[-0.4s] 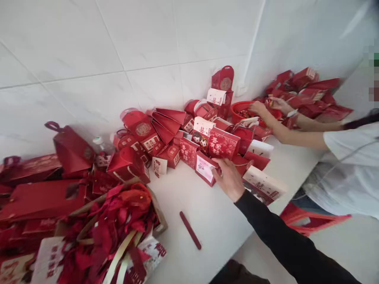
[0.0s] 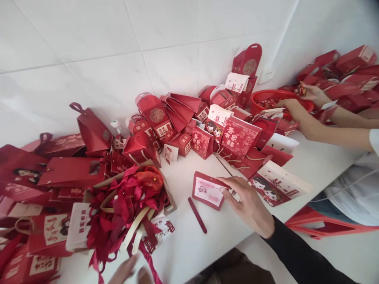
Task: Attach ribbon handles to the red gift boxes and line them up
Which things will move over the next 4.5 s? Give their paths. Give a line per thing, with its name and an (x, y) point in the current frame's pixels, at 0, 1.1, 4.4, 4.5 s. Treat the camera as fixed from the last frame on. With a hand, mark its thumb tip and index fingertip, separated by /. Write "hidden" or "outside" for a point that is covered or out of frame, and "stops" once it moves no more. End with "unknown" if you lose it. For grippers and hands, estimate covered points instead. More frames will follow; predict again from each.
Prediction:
dark red ribbon handle strip: (197, 215) (194, 217) (209, 219) (208, 218)
left hand: (156, 238)/(151, 227) (187, 229)/(184, 223) unknown
right hand: (225, 187)/(217, 179) (204, 221)/(202, 222) (206, 233)/(210, 237) (208, 234)/(212, 238)

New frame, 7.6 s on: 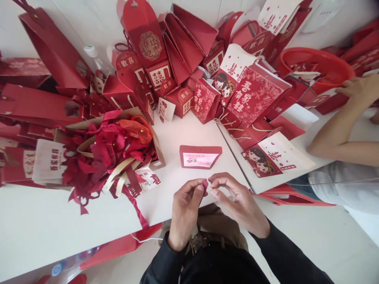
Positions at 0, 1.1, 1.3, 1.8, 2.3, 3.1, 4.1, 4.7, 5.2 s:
small red gift box with pink panel: (200, 157) (200, 157) (200, 157) (200, 157) (203, 154) (209, 165) (207, 168) (207, 171) (207, 173)
dark red ribbon handle strip: (205, 186) (207, 184) (207, 183) (212, 186) (226, 186) (219, 175) (215, 191) (212, 194) (215, 200)
left hand: (203, 183)/(205, 182) (207, 184)/(208, 188) (207, 184)/(208, 188) (211, 188)/(213, 187) (195, 163)/(197, 152) (203, 172)/(211, 167) (204, 178)/(210, 176) (206, 181)/(212, 179) (207, 182)/(210, 181)
right hand: (214, 188)/(214, 191) (211, 186)/(211, 187) (210, 185)/(211, 187) (215, 182)/(214, 184) (224, 173)/(226, 174) (219, 170)/(217, 155) (216, 165)/(207, 168) (214, 168)/(207, 174) (214, 172)/(208, 175)

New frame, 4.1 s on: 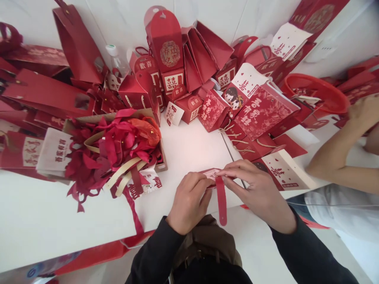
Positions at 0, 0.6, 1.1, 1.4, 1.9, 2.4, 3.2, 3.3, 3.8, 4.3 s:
dark red ribbon handle strip: (221, 200) (218, 204) (220, 210) (222, 210) (222, 212) (219, 204) (223, 171) stops
left hand: (210, 186)/(216, 185) (211, 190)/(217, 188) (211, 191)/(215, 190) (211, 190)/(215, 189) (211, 190)/(215, 190) (209, 187)/(218, 181) (212, 179)/(216, 176) stops
right hand: (224, 174)/(215, 176) (221, 178)/(214, 183) (220, 181)/(214, 184) (220, 179)/(212, 183) (220, 179)/(216, 187) (231, 180)/(225, 183) (222, 176)/(222, 180) (222, 175)/(222, 179) (226, 178)/(225, 178) (224, 177)/(223, 175)

